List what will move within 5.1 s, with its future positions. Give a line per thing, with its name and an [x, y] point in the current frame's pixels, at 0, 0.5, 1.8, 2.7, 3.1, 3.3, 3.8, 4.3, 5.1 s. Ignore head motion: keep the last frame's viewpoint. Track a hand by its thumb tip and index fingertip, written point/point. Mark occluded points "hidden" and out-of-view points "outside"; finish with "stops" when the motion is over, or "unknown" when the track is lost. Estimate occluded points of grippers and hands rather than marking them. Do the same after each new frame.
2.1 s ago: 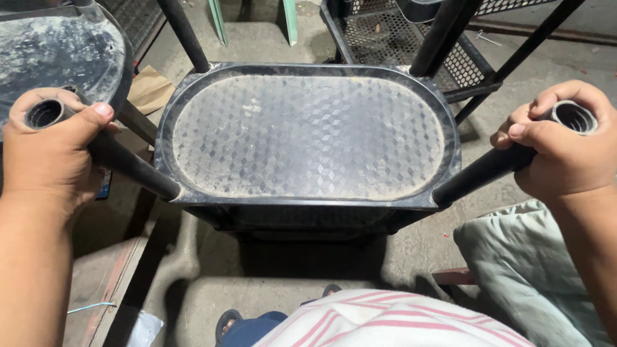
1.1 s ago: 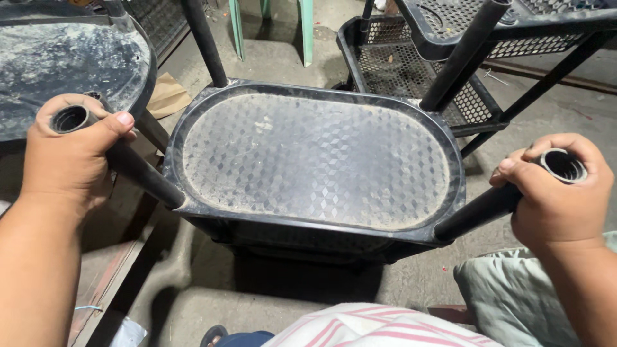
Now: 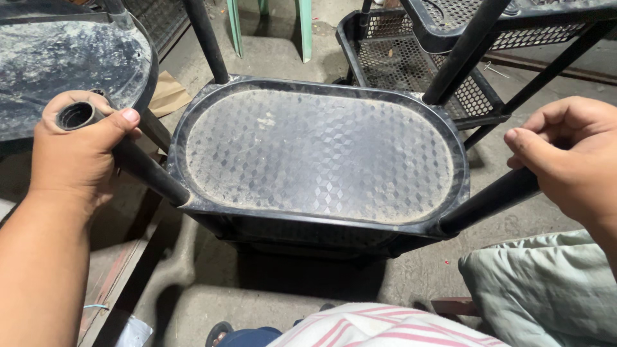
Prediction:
black plastic tube: [503, 193] [507, 193] [500, 192] [498, 193] [507, 190] [507, 190] [506, 184] [514, 187] [510, 194]
left hand: [134, 114]/[110, 108] [136, 111]/[111, 105] [137, 105]/[111, 99] [135, 112]/[112, 109] [127, 102]/[104, 100] [131, 104]/[114, 106] [126, 85]/[115, 99] [132, 101]/[120, 110] [133, 115]/[96, 108]
right hand: [510, 132]/[522, 135] [527, 139]/[543, 121] [508, 160]/[524, 149] [506, 155]/[526, 144] [598, 90]/outside [588, 57]/[609, 60] [545, 58]/[566, 86] [537, 64]/[561, 90] [518, 84]/[526, 105]

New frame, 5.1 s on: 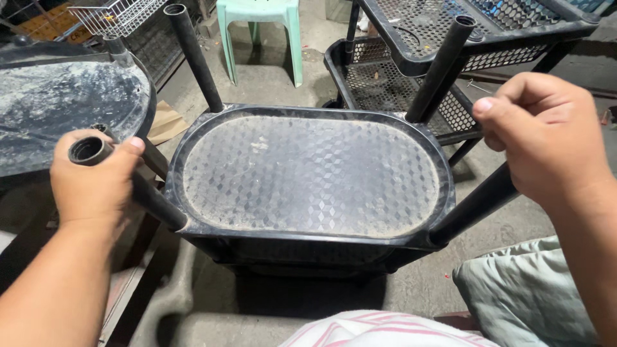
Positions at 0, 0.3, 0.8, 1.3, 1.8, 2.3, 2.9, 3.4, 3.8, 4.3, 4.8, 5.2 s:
black plastic tube: [136, 189] [148, 183] [160, 199] [143, 190] [146, 188] [145, 186] [148, 187] [145, 181] stops
left hand: [140, 142]/[106, 137] [152, 149]/[68, 87] [193, 157]/[133, 93] [188, 136]/[152, 89] [193, 140]/[181, 121] [189, 139]/[181, 121] [188, 139]/[180, 123] [167, 53]/[153, 24] [184, 97]/[168, 73] [185, 104]/[173, 92] [195, 126]/[189, 126] [197, 123]/[192, 124]
right hand: [481, 102]/[491, 119] [468, 119]/[482, 104] [467, 122]/[527, 107] [456, 118]/[504, 117] [460, 136]/[484, 152] [488, 68]/[502, 84] [509, 69]/[536, 77] [484, 110]/[486, 132] [486, 111]/[487, 132] [485, 113]/[488, 133] [486, 141]/[494, 136] [498, 143]/[502, 138]

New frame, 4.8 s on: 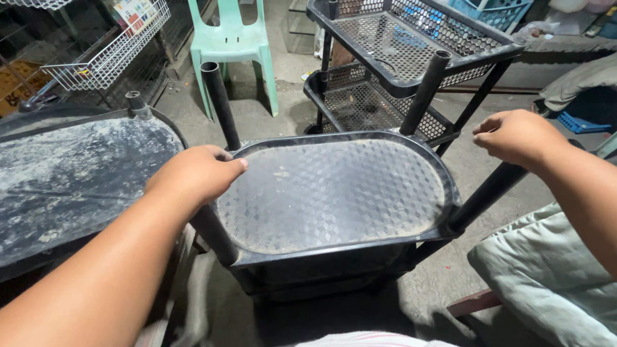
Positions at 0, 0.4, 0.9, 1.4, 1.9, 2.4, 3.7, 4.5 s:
black plastic tube: [208, 227] [209, 227] [193, 240] [175, 238] stops
black plastic tube: [492, 188] [488, 194] [482, 184] [488, 128] stops
black plastic tube: [222, 107] [222, 107] [222, 107] [222, 107] [222, 107] [222, 107] [213, 104] [201, 105]
left hand: [243, 166]/[229, 167] [247, 163]/[235, 165] [224, 177]/[209, 177] [192, 205]/[173, 194] [209, 188]/[191, 181] [219, 94]/[183, 58] [198, 90]/[183, 72] [184, 86]/[169, 72]
right hand: [476, 141]/[479, 136] [486, 141]/[486, 137] [460, 160]/[464, 153] [431, 117]/[426, 116] [412, 70]/[414, 60] [425, 74]/[419, 73] stops

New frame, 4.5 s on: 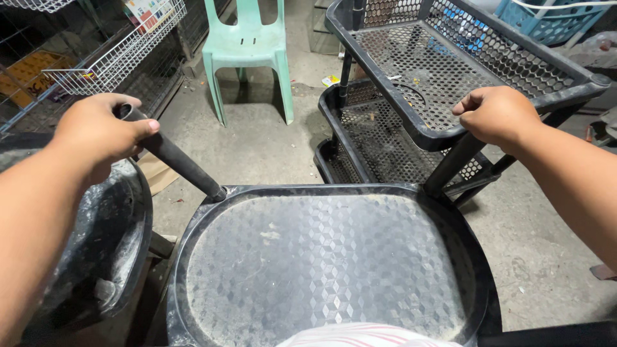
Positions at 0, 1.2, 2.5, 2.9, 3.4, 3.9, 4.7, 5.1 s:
black plastic tube: [174, 156] [205, 152] [213, 154] [214, 152] [301, 176] [315, 186] stops
black plastic tube: [458, 156] [465, 160] [463, 166] [467, 163] [466, 166] [469, 164] [432, 182] [376, 222]
left hand: [157, 129]/[142, 107] [203, 136]/[190, 112] [213, 135]/[199, 112] [215, 131]/[200, 108] [306, 161]/[301, 133] [321, 173]/[314, 149] [323, 174]/[316, 150] [324, 170]/[310, 124]
right hand: [466, 120]/[461, 115] [468, 125]/[482, 115] [467, 118]/[485, 117] [466, 129]/[481, 114] [466, 122]/[487, 117] [468, 133]/[480, 121] [430, 136]/[435, 121] [380, 189]/[350, 171]

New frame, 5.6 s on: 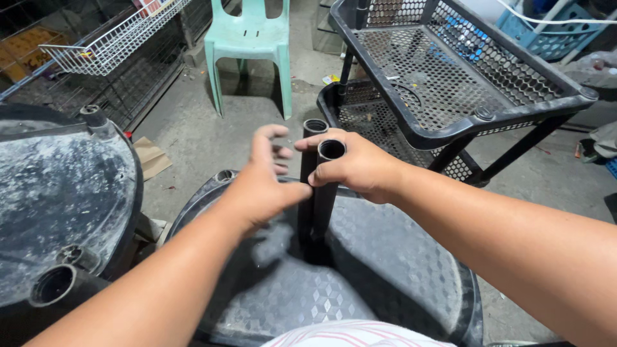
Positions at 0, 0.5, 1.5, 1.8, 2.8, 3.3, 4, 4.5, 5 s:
black plastic tube: [308, 181] [312, 172] [414, 193] [430, 203] [439, 292] [429, 286] [450, 311] stops
black plastic tube: [324, 197] [257, 180] [191, 140] [198, 141] [200, 140] [206, 144] [189, 125] [195, 131] [202, 139]
left hand: [309, 191]/[284, 128] [261, 159]/[244, 133] [191, 131]/[160, 91] [199, 129]/[174, 93] [203, 105]/[183, 101] [203, 122]/[191, 104] [187, 92]/[172, 87] [195, 101]/[164, 100] [200, 118]/[186, 101]
right hand: [313, 180]/[295, 151] [326, 147]/[317, 139] [421, 171]/[462, 165] [459, 199]/[481, 144] [440, 292]/[438, 243] [453, 295]/[454, 256] [483, 320]/[483, 279] [481, 316]/[484, 273] [488, 317]/[490, 274]

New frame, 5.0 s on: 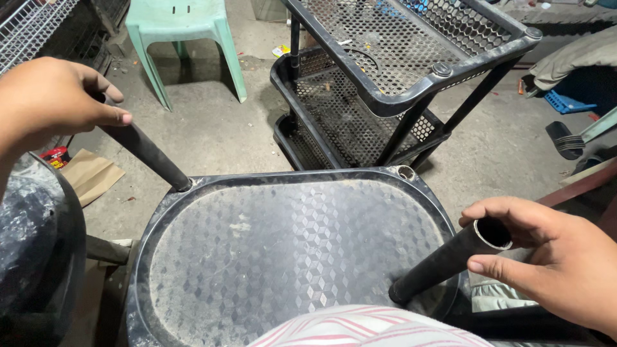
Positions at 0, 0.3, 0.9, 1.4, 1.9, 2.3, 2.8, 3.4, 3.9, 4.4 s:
black plastic tube: [442, 262] [441, 262] [445, 267] [442, 260] [447, 256] [445, 257] [445, 258] [434, 249] [447, 257] [436, 244]
black plastic tube: [142, 145] [150, 145] [147, 148] [152, 149] [152, 149] [153, 148] [158, 155] [151, 158] [145, 150] [150, 152]
left hand: [133, 122]/[110, 105] [135, 125]/[126, 95] [130, 134]/[123, 102] [133, 137]/[128, 103] [133, 134]/[118, 108] [147, 122]/[129, 90] [152, 112]/[131, 106] [137, 112]/[121, 103] [145, 126]/[125, 112] [148, 123]/[128, 108]

